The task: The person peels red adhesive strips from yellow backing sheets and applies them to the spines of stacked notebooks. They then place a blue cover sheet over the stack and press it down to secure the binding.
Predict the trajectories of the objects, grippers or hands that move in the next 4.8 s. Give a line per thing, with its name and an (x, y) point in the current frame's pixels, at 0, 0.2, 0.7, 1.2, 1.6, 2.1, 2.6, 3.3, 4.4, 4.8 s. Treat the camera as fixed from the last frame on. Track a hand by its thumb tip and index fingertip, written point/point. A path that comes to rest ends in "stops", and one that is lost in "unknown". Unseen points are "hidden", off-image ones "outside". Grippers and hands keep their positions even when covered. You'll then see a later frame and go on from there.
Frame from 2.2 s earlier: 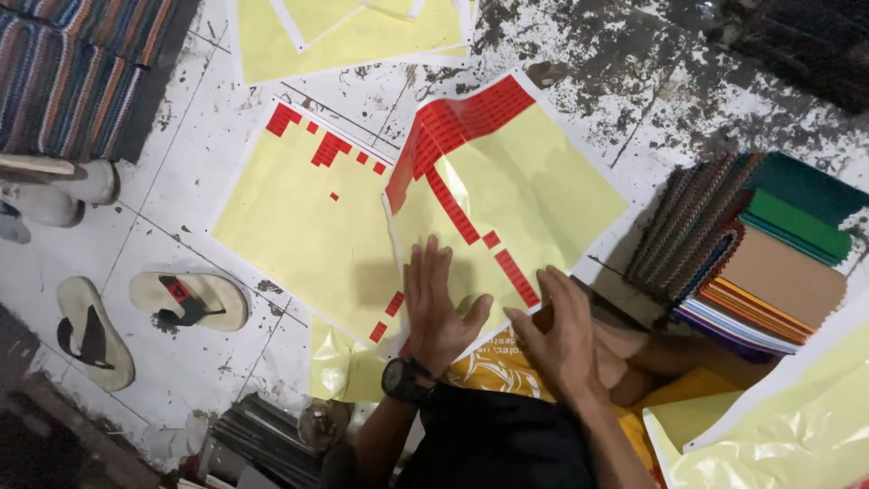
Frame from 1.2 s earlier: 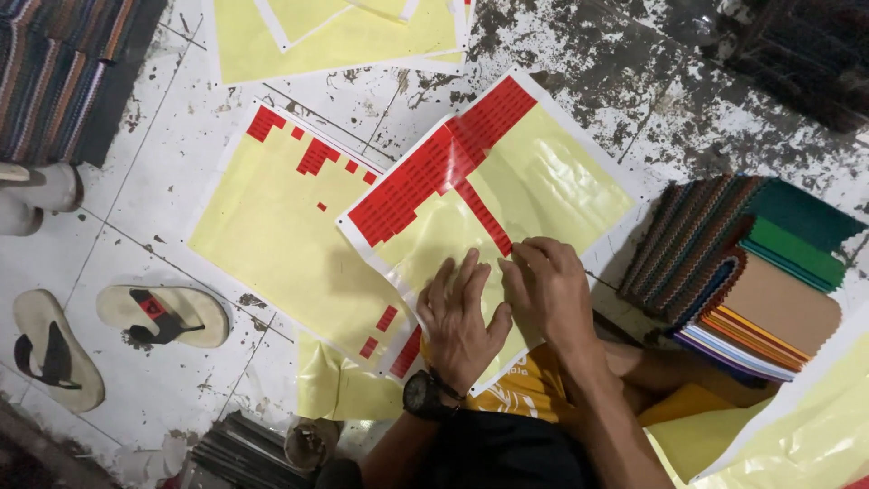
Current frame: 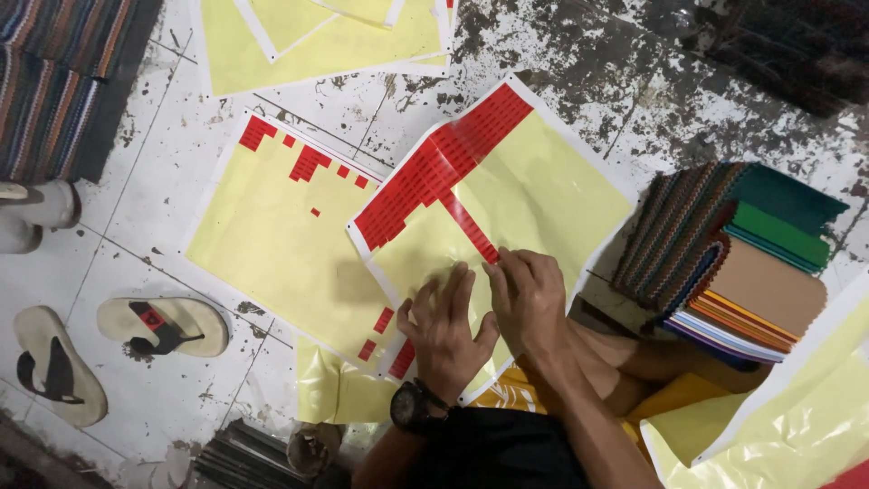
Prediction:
small red sticker: hidden hidden hidden hidden hidden hidden (465, 261) (419, 244) stops
left hand: (488, 316)/(471, 273) (490, 313)/(474, 272) (490, 301)/(481, 281) (468, 278)/(462, 261) (469, 279)/(442, 240) (475, 283)/(441, 238) (466, 286)/(425, 244) (458, 274)/(392, 243) (459, 273)/(388, 235) (461, 267)/(408, 237)
right hand: (488, 265)/(500, 255) (489, 265)/(499, 257) (506, 265)/(508, 265) (479, 269)/(497, 250) (478, 263)/(491, 254) (508, 243)/(504, 250) (480, 254)/(491, 252) (476, 252)/(490, 241) (466, 246)/(482, 232) (475, 238)/(477, 233)

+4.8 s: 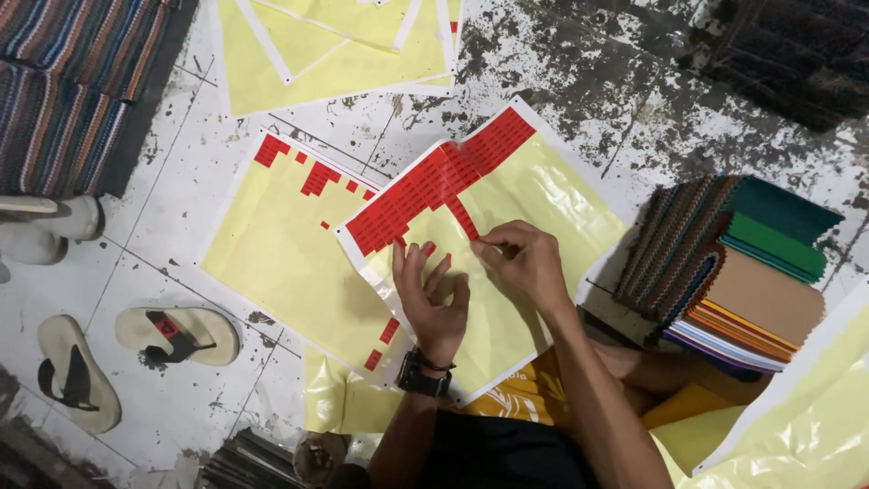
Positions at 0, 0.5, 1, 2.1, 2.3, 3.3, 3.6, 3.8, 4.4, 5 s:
multicolored fabric swatch stack: (730, 272) (730, 272) (730, 272) (730, 272) (730, 272) (730, 272) (730, 272) (730, 272) (721, 287) (713, 278)
small red sticker: (429, 249) (438, 242) (424, 244) (425, 248) (425, 248) (467, 210) (615, 198) hidden hidden hidden
small red sticker: (447, 259) (458, 251) (445, 249) (444, 252) (444, 252) (491, 221) (632, 223) hidden hidden hidden
small red sticker: (401, 242) (403, 231) (393, 235) (395, 234) (394, 235) (431, 200) (596, 171) (783, 197) (849, 212) hidden
small red sticker: hidden hidden (433, 311) (433, 311) (432, 311) (462, 273) (568, 273) hidden hidden hidden
left hand: (465, 275)/(413, 246) (409, 265)/(390, 230) (395, 271)/(383, 236) (403, 274)/(388, 236) (404, 274)/(389, 237) (422, 230)/(415, 203) (558, 208)/(581, 185) (719, 223)/(765, 239) (827, 241)/(819, 254) (719, 191)/(739, 183)
right hand: (478, 247)/(480, 242) (476, 289)/(475, 287) (464, 249)/(475, 239) (480, 246)/(480, 239) (484, 254)/(480, 242) (508, 287)/(502, 278) (621, 321)/(619, 300) (827, 390)/(836, 361) (820, 289)/(814, 280) (777, 205)/(769, 199)

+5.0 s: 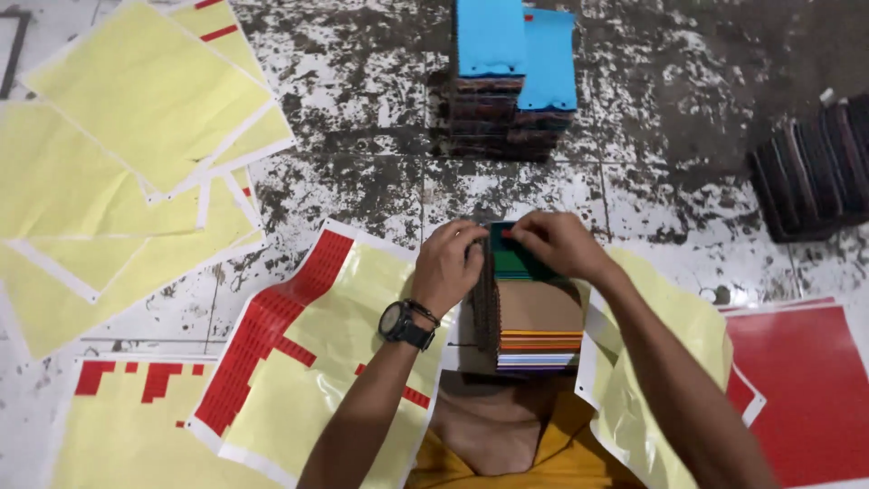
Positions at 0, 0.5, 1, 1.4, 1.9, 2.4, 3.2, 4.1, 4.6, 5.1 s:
left hand: (476, 245)/(486, 234) (471, 243)/(485, 232) (483, 245)/(493, 234) (463, 235)/(476, 205) (481, 244)/(497, 208) (480, 244)/(501, 207) (481, 240)/(495, 234) (481, 247)/(498, 215) (479, 241)/(498, 210) (477, 240)/(495, 236)
right hand: (516, 238)/(512, 235) (510, 232)/(507, 230) (514, 236)/(511, 219) (527, 259)/(526, 252) (516, 244)/(511, 242) (515, 236)/(511, 233) (507, 239)/(505, 236) (518, 243)/(512, 238) (514, 239)/(513, 240) (509, 233)/(511, 237)

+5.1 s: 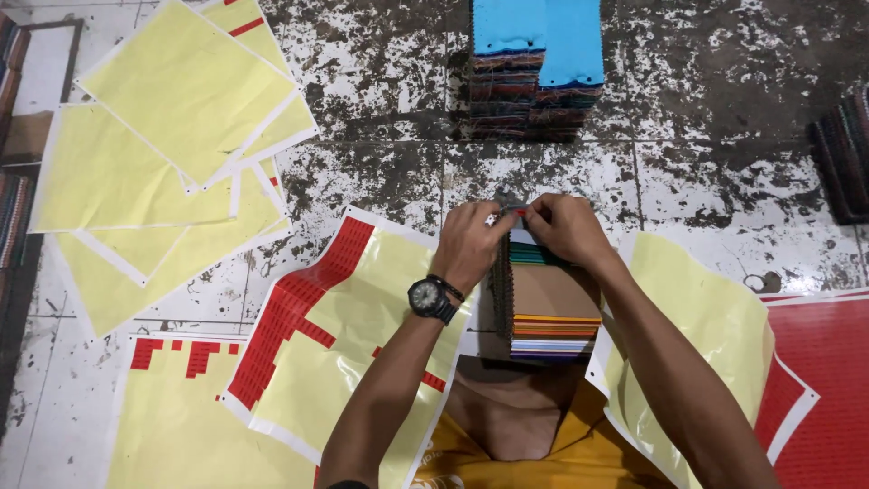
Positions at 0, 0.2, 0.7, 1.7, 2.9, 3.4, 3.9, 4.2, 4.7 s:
small red sticker: hidden hidden hidden (483, 239) hidden hidden (481, 239) (512, 236) (524, 217)
left hand: (491, 224)/(509, 219) (496, 221)/(510, 221) (480, 216)/(493, 190) (492, 187)/(513, 175) (479, 219)/(497, 217) (497, 223)/(517, 219) (494, 202)/(501, 179) (524, 186)/(535, 167) (473, 182)/(475, 176)
right hand: (524, 216)/(527, 220) (524, 223)/(529, 214) (542, 228)/(547, 225) (525, 224)/(522, 220) (528, 218)/(532, 219) (541, 218)/(537, 200) (538, 262)/(535, 248) (518, 240)/(510, 235) (532, 224)/(530, 225)

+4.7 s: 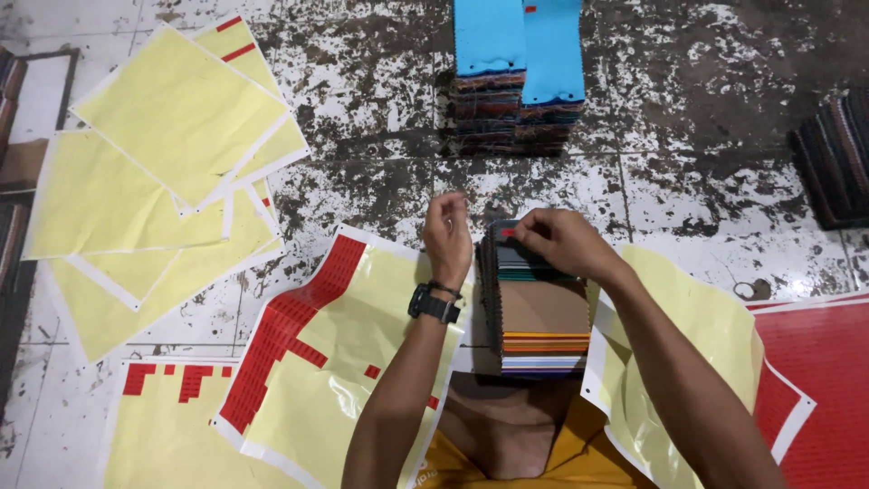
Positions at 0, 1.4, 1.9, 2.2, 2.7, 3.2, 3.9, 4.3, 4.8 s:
small red sticker: hidden hidden hidden (504, 255) (505, 229) (509, 229) hidden hidden hidden
left hand: (459, 199)/(461, 193) (479, 205)/(492, 189) (480, 182)/(518, 174) (492, 186)/(517, 181) (468, 221)/(473, 215) (489, 238)/(502, 231) (489, 242)/(500, 234) (489, 240)/(500, 232) (490, 248)/(499, 231)
right hand: (517, 240)/(516, 240) (519, 267)/(515, 259) (502, 256)/(496, 252) (501, 258)/(501, 258) (513, 236)/(514, 237) (525, 235)/(524, 214) (540, 233)/(547, 231) (528, 240)/(523, 236) (533, 239)/(522, 234)

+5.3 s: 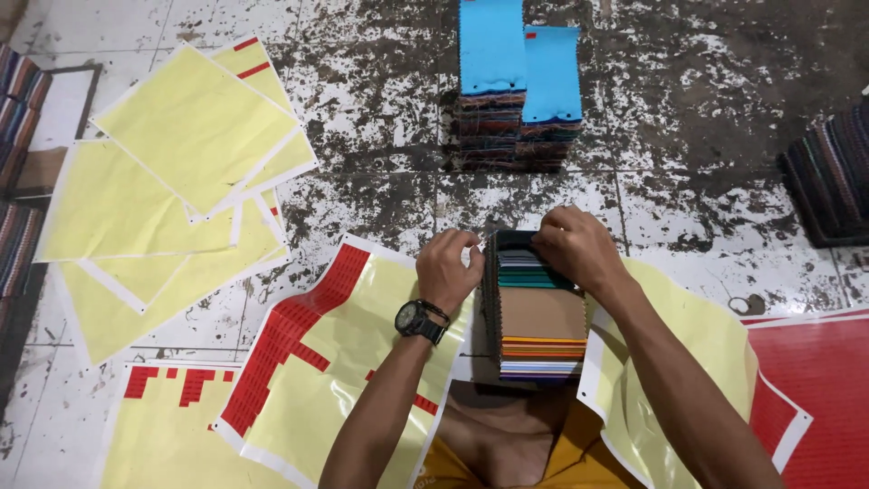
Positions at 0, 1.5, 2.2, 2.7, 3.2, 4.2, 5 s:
left hand: (473, 250)/(475, 245) (313, 407)/(285, 397) (314, 413)/(296, 400) (318, 411)/(312, 397) (320, 412)/(320, 398) (310, 400)/(291, 388) (296, 394)/(255, 388)
right hand: (538, 239)/(541, 243) (328, 382)/(327, 364) (305, 394)/(317, 381) (309, 385)/(318, 368) (318, 383)/(326, 375) (308, 386)/(314, 378) (308, 374)/(315, 366)

